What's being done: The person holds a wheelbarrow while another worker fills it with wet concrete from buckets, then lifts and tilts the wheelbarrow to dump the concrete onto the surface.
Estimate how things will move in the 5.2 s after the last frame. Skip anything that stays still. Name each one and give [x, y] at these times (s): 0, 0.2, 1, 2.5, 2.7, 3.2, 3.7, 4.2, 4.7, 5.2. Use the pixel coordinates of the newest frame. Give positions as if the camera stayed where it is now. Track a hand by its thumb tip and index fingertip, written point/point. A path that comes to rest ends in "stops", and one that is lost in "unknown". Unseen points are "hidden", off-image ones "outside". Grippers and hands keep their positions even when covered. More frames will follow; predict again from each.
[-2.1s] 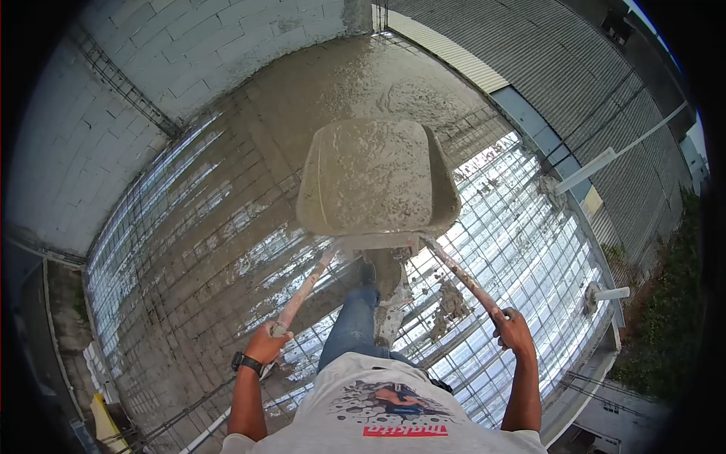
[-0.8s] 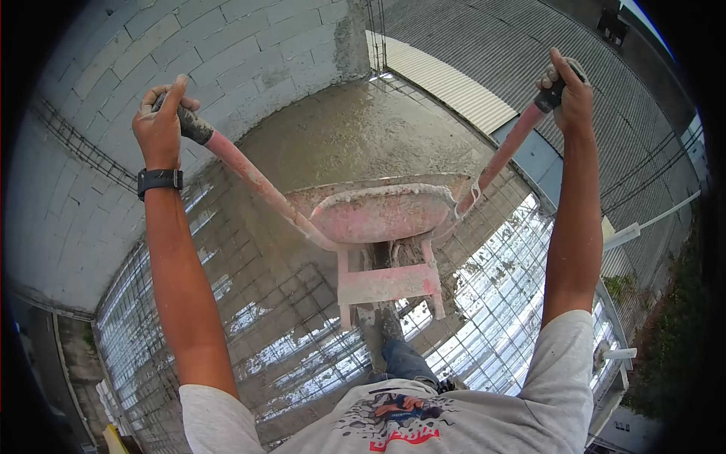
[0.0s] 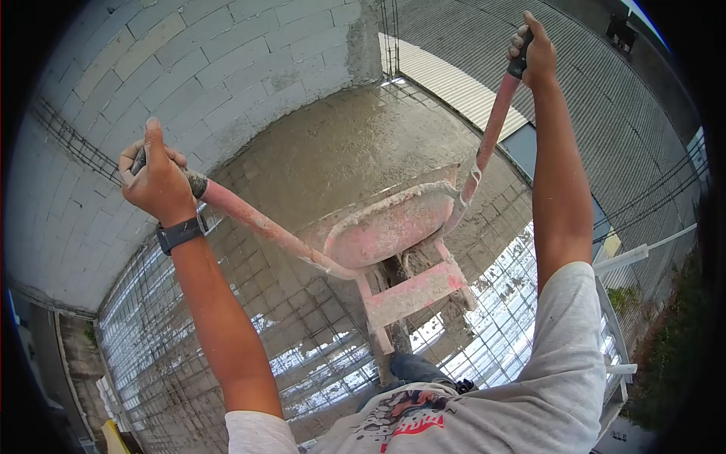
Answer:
pink concrete-coated wheelbarrow: [391, 227] [361, 245] [265, 401] outside outside outside outside outside outside outside
left hand: [159, 119]/[154, 140] [137, 147]/[135, 164] [108, 275]/[111, 280] [623, 426]/[620, 420] [616, 430]/[611, 425] outside outside outside outside outside
right hand: [526, 17]/[522, 32] [503, 6]/[501, 26] [663, 325]/[636, 317] outside outside outside outside outside outside outside

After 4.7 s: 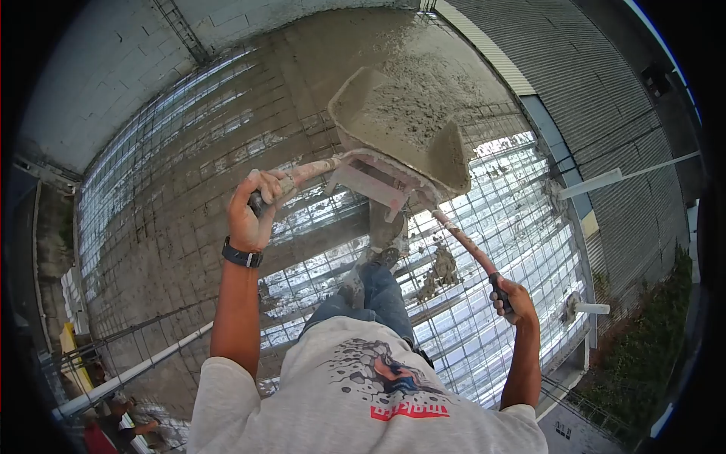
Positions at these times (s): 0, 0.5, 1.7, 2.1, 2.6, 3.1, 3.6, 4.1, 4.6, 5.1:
pink concrete-coated wheelbarrow: [395, 148] [315, 265] outside outside outside outside outside outside outside outside
left hand: [250, 176]/[264, 200] [270, 388]/[275, 376] outside outside outside outside outside outside outside outside
right hand: [503, 277]/[496, 285] [477, 363]/[477, 364] outside outside outside outside outside outside outside outside

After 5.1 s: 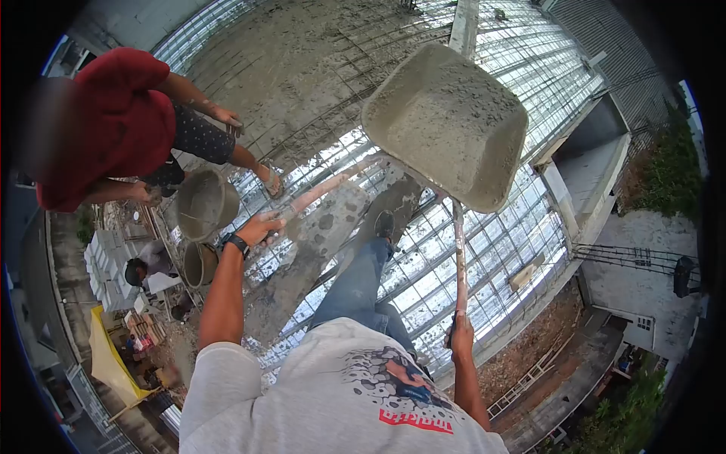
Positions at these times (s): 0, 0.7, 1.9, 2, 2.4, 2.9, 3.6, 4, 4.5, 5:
pink concrete-coated wheelbarrow: [445, 134] [374, 214] [358, 232] [356, 235] [345, 248] [337, 265] [311, 299] [278, 325] [296, 313] [308, 314]
left hand: [282, 222]/[283, 219] [211, 308]/[206, 298] [227, 309]/[214, 301] [229, 315]/[216, 309] [234, 328]/[224, 322] [228, 346]/[214, 338] [215, 358]/[205, 352] [214, 362]/[207, 355] [218, 366]/[211, 359] [214, 360]/[204, 349]
right hand: [462, 315]/[453, 324] [323, 384]/[318, 391] [309, 373]/[313, 377] [313, 376]/[317, 379] [322, 382]/[327, 385] [314, 400]/[318, 403] [296, 411]/[298, 414] [293, 411]/[293, 416] [301, 413]/[306, 417] [290, 413]/[296, 416]

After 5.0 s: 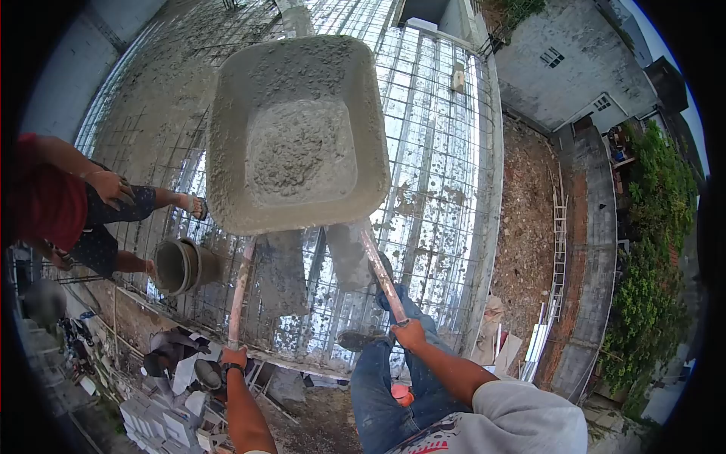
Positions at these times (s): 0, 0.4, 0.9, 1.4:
left hand: [244, 349]/[224, 348] [261, 358]/[225, 350] [383, 312]/[368, 316] [400, 304]/[378, 305]
right hand: [393, 327]/[404, 328] [392, 328]/[405, 329] [428, 308]/[433, 311] [519, 258]/[526, 262]

